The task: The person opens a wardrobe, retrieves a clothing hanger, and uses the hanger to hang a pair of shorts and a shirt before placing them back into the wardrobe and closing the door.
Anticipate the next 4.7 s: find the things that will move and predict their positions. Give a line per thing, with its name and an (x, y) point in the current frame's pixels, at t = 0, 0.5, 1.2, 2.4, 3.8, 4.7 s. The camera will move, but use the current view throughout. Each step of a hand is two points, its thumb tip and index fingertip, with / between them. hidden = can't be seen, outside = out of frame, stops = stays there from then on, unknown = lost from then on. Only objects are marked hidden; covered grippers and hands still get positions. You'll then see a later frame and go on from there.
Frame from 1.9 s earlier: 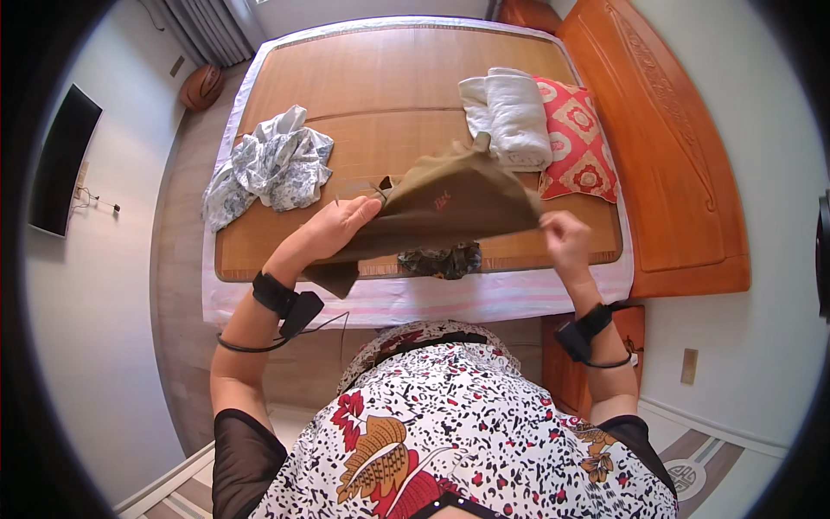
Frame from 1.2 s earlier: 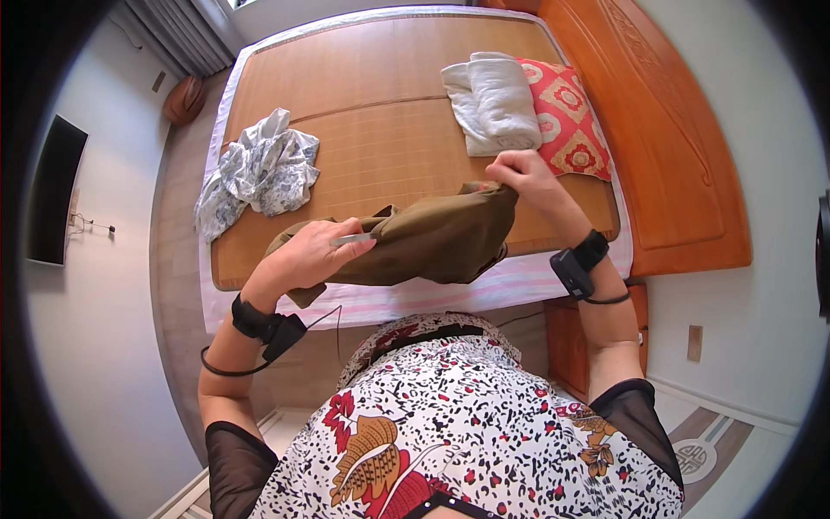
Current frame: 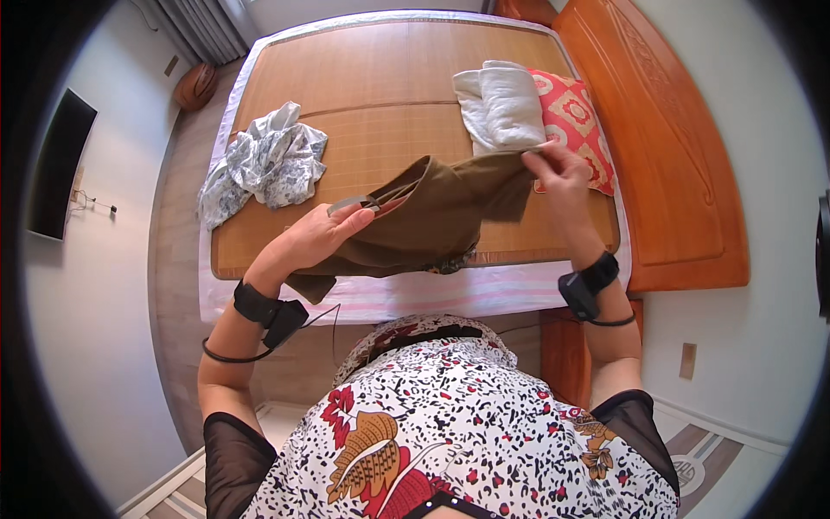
olive green T-shirt: (421, 223) (423, 226) (431, 226) (474, 217) (403, 236) (404, 240)
wooden clothes hanger: (380, 206) (390, 204) (386, 212) (383, 226) (411, 197) (427, 184)
gray patterned shorts: (447, 265) (443, 266) (441, 265) (435, 268) (433, 278) (438, 288)
left hand: (372, 210)/(365, 218) (376, 207)/(370, 212) (377, 219)/(365, 223) (370, 240)/(365, 226) (401, 195)/(375, 200) (383, 188)/(386, 160)
right hand: (524, 155)/(526, 157) (551, 176)/(553, 155) (567, 175)/(555, 159) (569, 145)/(561, 144) (487, 144)/(494, 143) (438, 191)/(442, 176)

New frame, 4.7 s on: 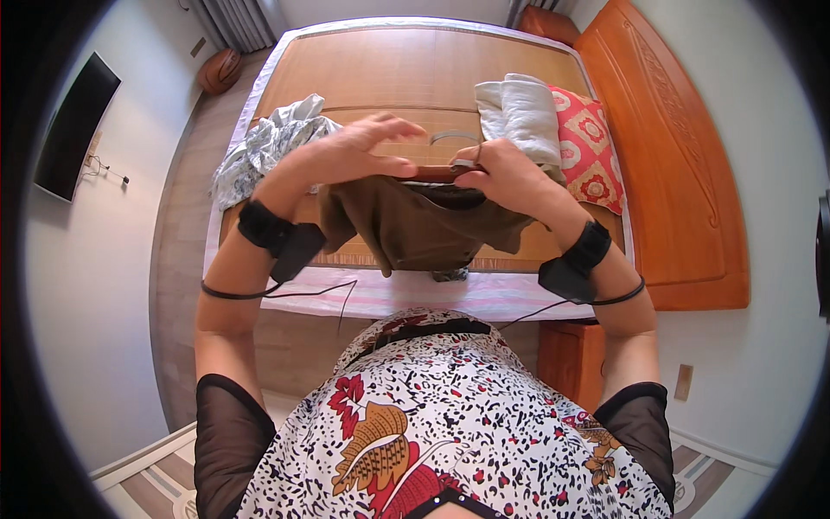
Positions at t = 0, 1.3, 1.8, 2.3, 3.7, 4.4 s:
olive green T-shirt: (421, 223) (442, 206) (421, 179) (449, 212) (489, 223) (484, 200)
wooden clothes hanger: (447, 173) (516, 133) (545, 141) (546, 140) (530, 137) (486, 93)
gray patterned shorts: (450, 274) (482, 163) (518, 165) (505, 164) (507, 170) (468, 140)
left hand: (407, 170)/(410, 147) (338, 152)/(367, 79) (309, 55)/(313, 61) (378, 161)/(404, 127) (474, 139)/(479, 100) (434, 101)/(423, 79)
right hand: (457, 180)/(462, 167) (538, 140)/(538, 134) (570, 149)/(566, 137) (568, 147)/(565, 137) (553, 138)/(550, 132) (613, 129)/(610, 126)

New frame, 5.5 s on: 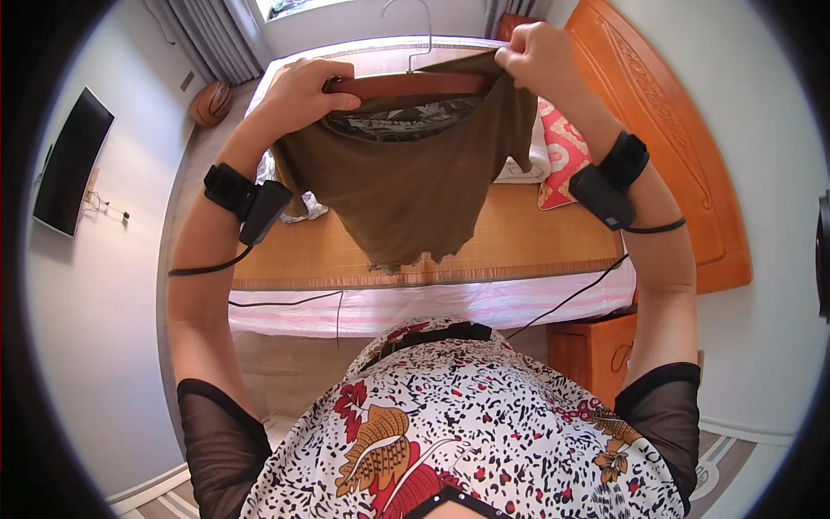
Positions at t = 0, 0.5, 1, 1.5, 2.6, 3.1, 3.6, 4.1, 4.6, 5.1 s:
olive green T-shirt: (409, 188) (411, 183) (407, 180) (386, 186) (389, 187) (391, 180) (401, 182) (402, 183) (419, 180) (321, 202)
wooden clothes hanger: (410, 84) (402, 85) (413, 84) (420, 83) (412, 81) (410, 83) (415, 83) (402, 83) (379, 102) (235, 126)
gray patterned shorts: (402, 123) (402, 122) (403, 120) (406, 124) (413, 126) (405, 122) (406, 123) (408, 118) (390, 138) (269, 154)
left hand: (352, 99)/(344, 80) (351, 104)/(337, 88) (357, 94)/(341, 90) (277, 160)/(287, 134) (332, 83)/(318, 78) (321, 91)/(307, 85) (310, 97)/(317, 67) (326, 75)/(304, 88) (331, 129)/(320, 119) (200, 184)/(193, 184)
right hand: (493, 53)/(510, 53) (479, 62)/(475, 37) (467, 93)/(466, 74) (472, 89)/(474, 69) (471, 92)/(471, 71) (474, 92)/(473, 72) (472, 91)/(472, 74) (458, 97)/(457, 72) (438, 88)/(427, 68) (406, 54)/(399, 50)

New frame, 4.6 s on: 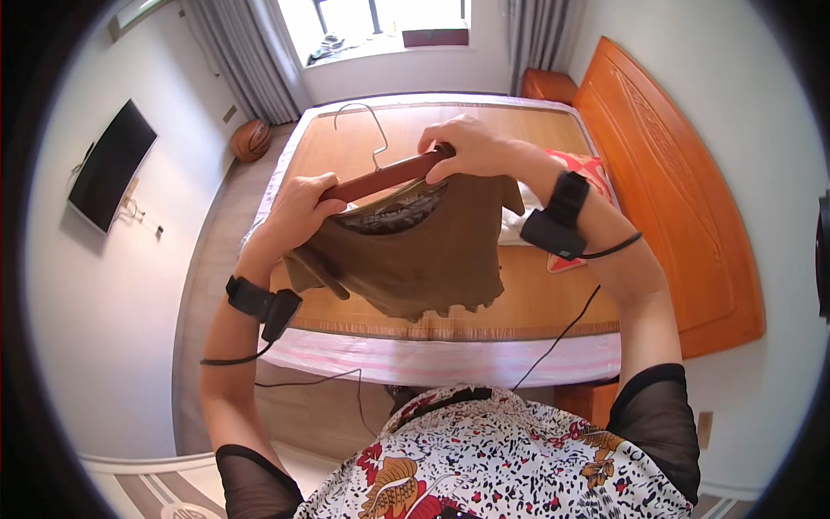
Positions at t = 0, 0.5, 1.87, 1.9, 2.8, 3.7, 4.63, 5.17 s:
olive green T-shirt: (415, 253) (317, 274) (284, 399) (285, 410) hidden hidden hidden hidden
wooden clothes hanger: (383, 179) (257, 192) (212, 426) (215, 448) hidden hidden hidden hidden
gray patterned shorts: (392, 213) (294, 209) (242, 415) (242, 434) hidden hidden hidden hidden
left hand: (340, 202)/(331, 191) (226, 235)/(221, 233) (251, 472)/(244, 487) (257, 491)/(251, 507) unknown
right hand: (437, 167)/(429, 146) (413, 130)/(407, 125) (201, 357)/(186, 358) (196, 376)/(182, 377) unknown

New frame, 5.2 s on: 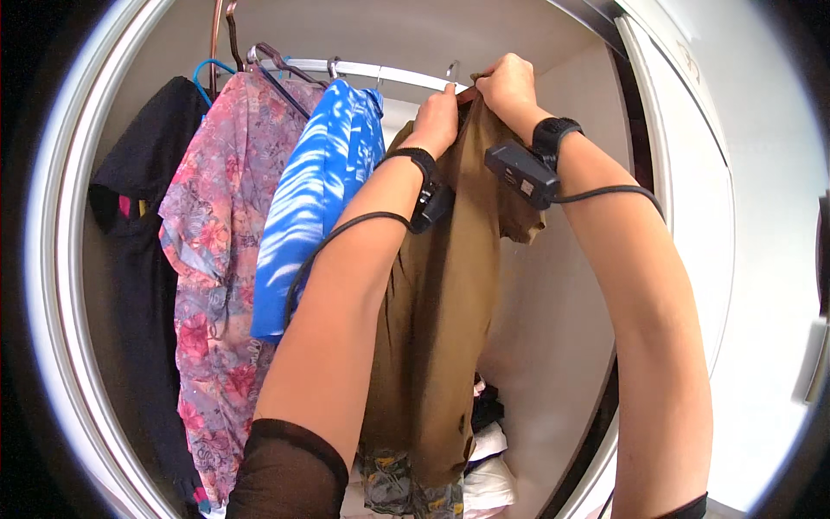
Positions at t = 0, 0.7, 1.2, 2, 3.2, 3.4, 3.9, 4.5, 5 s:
olive green T-shirt: (444, 285) (441, 300) (429, 340) (419, 349) (417, 428) (417, 332) stops
wooden clothes hanger: (464, 95) (462, 116) (465, 122) hidden hidden hidden hidden hidden hidden
gray patterned shorts: (405, 487) (387, 486) (392, 497) (381, 461) stops
white sliding wardrobe door: (707, 272) (707, 272) (707, 272) (707, 272) (707, 272) (707, 272) (653, 446) (623, 444) outside
left hand: (448, 101)/(451, 83) (451, 126)/(449, 113) (464, 112)/(455, 111) (462, 431)/(416, 374) (448, 494)/(473, 461) outside/(549, 507) outside/(576, 518) outside outside
right hand: (482, 78)/(488, 75) (476, 102)/(482, 95) (469, 118)/(512, 108) (423, 383)/(448, 383) outside outside outside outside outside

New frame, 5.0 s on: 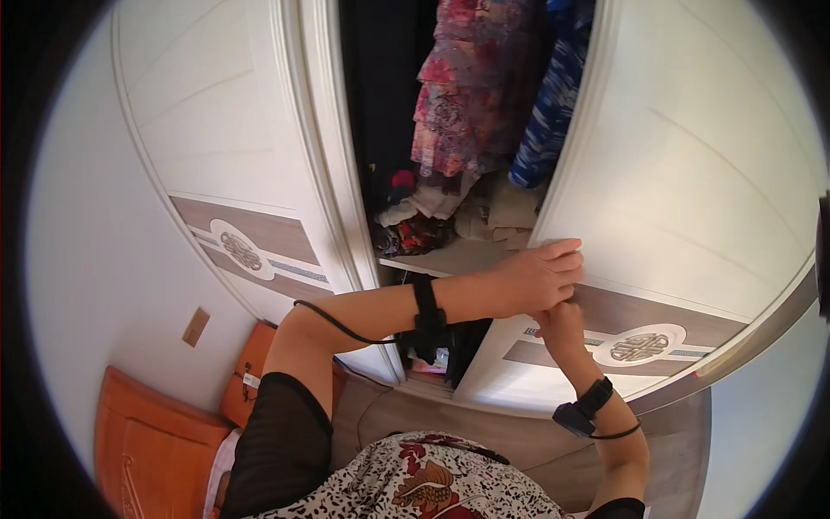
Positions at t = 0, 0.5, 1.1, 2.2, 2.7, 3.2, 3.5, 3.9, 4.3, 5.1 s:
white sliding wardrobe door: (674, 221) (588, 208) (588, 223) (635, 228) (629, 244) (622, 248) (615, 247) (608, 241) (595, 244) (615, 240)
white sliding wardrobe door: (340, 169) (340, 169) (345, 171) (308, 148) (310, 143) (333, 154) (345, 153) (341, 155) (328, 162) (334, 164)
left hand: (550, 291)/(560, 283) (456, 261)/(476, 246) (361, 202)/(363, 193) (375, 218)/(383, 211) (388, 233)/(391, 171) (443, 246)/(452, 178) (452, 246)/(461, 178) (454, 238)/(455, 174) (459, 234)/(461, 171) (461, 210)/(471, 173)
right hand: (528, 305)/(536, 311) (450, 287)/(469, 299) (460, 287)/(481, 302) (485, 299)/(512, 309) (483, 287)/(525, 299) (481, 287)/(515, 300) (487, 288)/(515, 301) (469, 281)/(501, 293) (468, 279)/(499, 292) (475, 276)/(507, 294)

